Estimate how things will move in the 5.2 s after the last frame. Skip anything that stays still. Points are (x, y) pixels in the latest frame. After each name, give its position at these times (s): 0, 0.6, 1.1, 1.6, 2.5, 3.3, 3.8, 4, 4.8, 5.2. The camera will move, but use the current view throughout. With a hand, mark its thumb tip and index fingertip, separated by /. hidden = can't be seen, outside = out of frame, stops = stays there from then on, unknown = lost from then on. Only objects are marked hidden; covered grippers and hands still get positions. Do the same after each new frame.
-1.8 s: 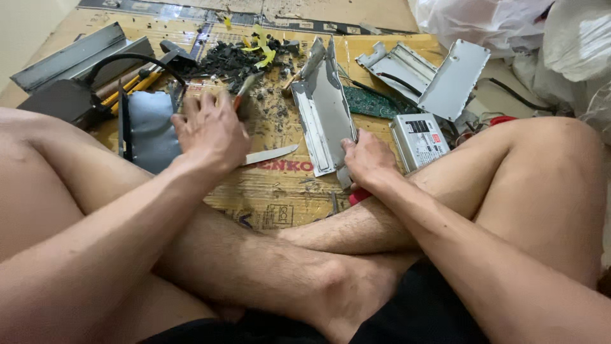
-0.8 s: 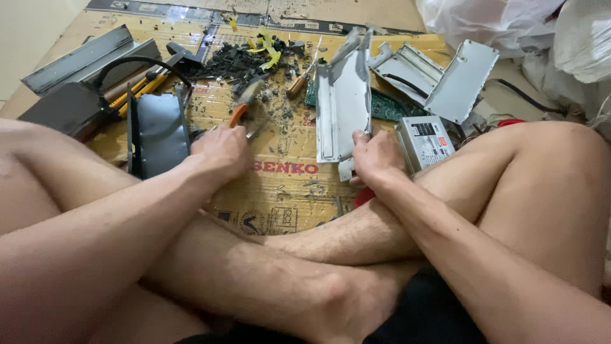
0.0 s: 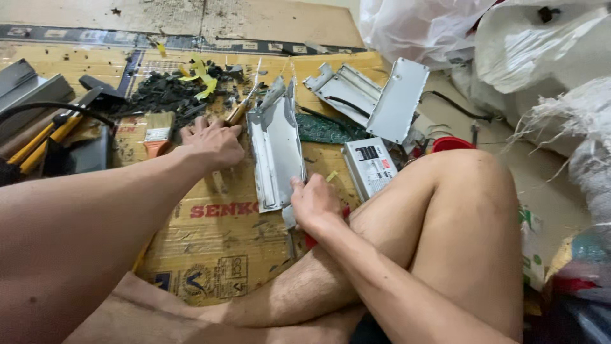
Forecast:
bent grey metal casing: (277, 148) (267, 150) (261, 167) (243, 175) (244, 175) (244, 174) (243, 175) (247, 178) (242, 172) (242, 173)
wooden-handled screwdriver: (244, 102) (216, 166) (232, 223) (257, 237) (272, 242) (267, 238) (265, 236) (266, 235) (271, 232) (273, 235)
left hand: (238, 146)/(239, 137) (216, 206)/(204, 193) (213, 238)/(211, 247) (239, 252)/(259, 246) (254, 261)/(263, 265) (247, 256)/(256, 263) (251, 250)/(262, 257) (256, 254)/(270, 257) (260, 252)/(275, 255) (259, 253)/(275, 252)
right hand: (292, 179)/(305, 192) (282, 183)/(303, 185) (299, 193)/(306, 186) (292, 190)/(301, 198) (281, 194)/(297, 204) (286, 191)/(294, 196) (284, 200)/(294, 203) stops

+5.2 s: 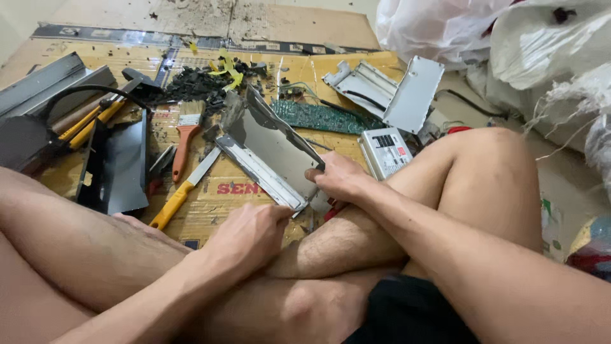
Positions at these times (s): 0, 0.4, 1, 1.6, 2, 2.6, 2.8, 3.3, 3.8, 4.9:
left hand: (283, 218)/(297, 222) (281, 215)/(293, 222) (281, 220)/(289, 228) (279, 225)/(287, 236) (272, 221)/(290, 225) (278, 216)/(284, 222) (273, 217)/(288, 223) (274, 215)/(282, 225) (282, 219)/(289, 229) (284, 221)/(294, 223)

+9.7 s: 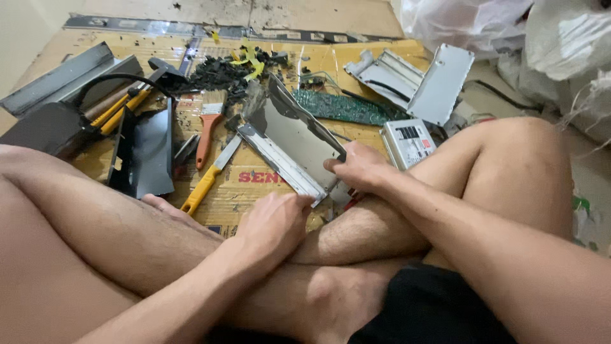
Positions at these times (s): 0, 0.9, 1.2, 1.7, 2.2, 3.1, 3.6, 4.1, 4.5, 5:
left hand: (303, 206)/(312, 216) (301, 202)/(310, 208) (299, 202)/(309, 209) (302, 210)/(311, 224) (296, 210)/(300, 225) (289, 216)/(296, 225) (298, 209)/(304, 222) (288, 212)/(294, 220) (285, 209)/(289, 218) (287, 207)/(298, 215)

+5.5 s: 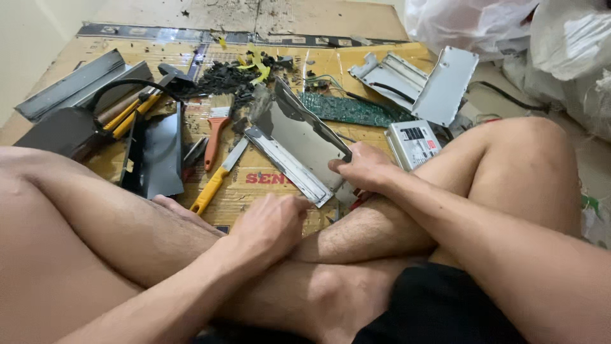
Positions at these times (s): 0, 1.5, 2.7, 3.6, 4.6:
left hand: (298, 211)/(306, 222) (286, 205)/(293, 212) (292, 202)/(295, 209) (297, 214)/(303, 217) (301, 211)/(305, 218)

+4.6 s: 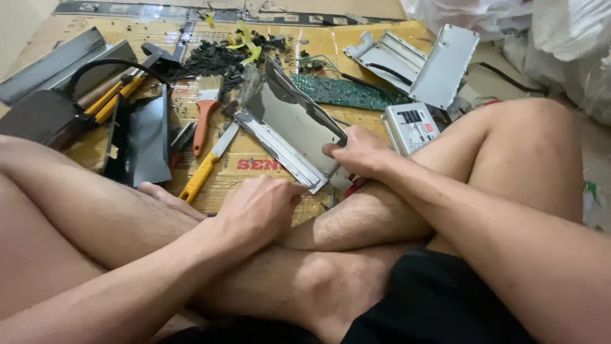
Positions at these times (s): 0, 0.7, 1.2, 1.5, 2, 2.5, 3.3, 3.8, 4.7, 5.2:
bent grey metal casing: (287, 127) (291, 125) (290, 126) (291, 125) (287, 126) (287, 124) (283, 126) (284, 127) (298, 118) (308, 117)
wooden-handled screwdriver: hidden hidden hidden (299, 176) hidden hidden hidden hidden (253, 162) (236, 185)
left hand: (294, 197)/(299, 204) (299, 199)/(303, 206) (284, 189)/(294, 192) (287, 181)/(286, 189) (287, 176)/(282, 185) (288, 185)/(282, 197) (287, 197)/(297, 193) (289, 195)/(288, 195) (245, 165)/(252, 167) (231, 161)/(226, 163)
right hand: (330, 146)/(343, 155) (325, 148)/(339, 156) (327, 151)/(345, 157) (325, 152)/(336, 158) (319, 152)/(334, 157) (319, 149)/(335, 155) (317, 149)/(328, 154) (318, 143)/(329, 155) (331, 144)/(343, 153) (338, 141)/(348, 150)

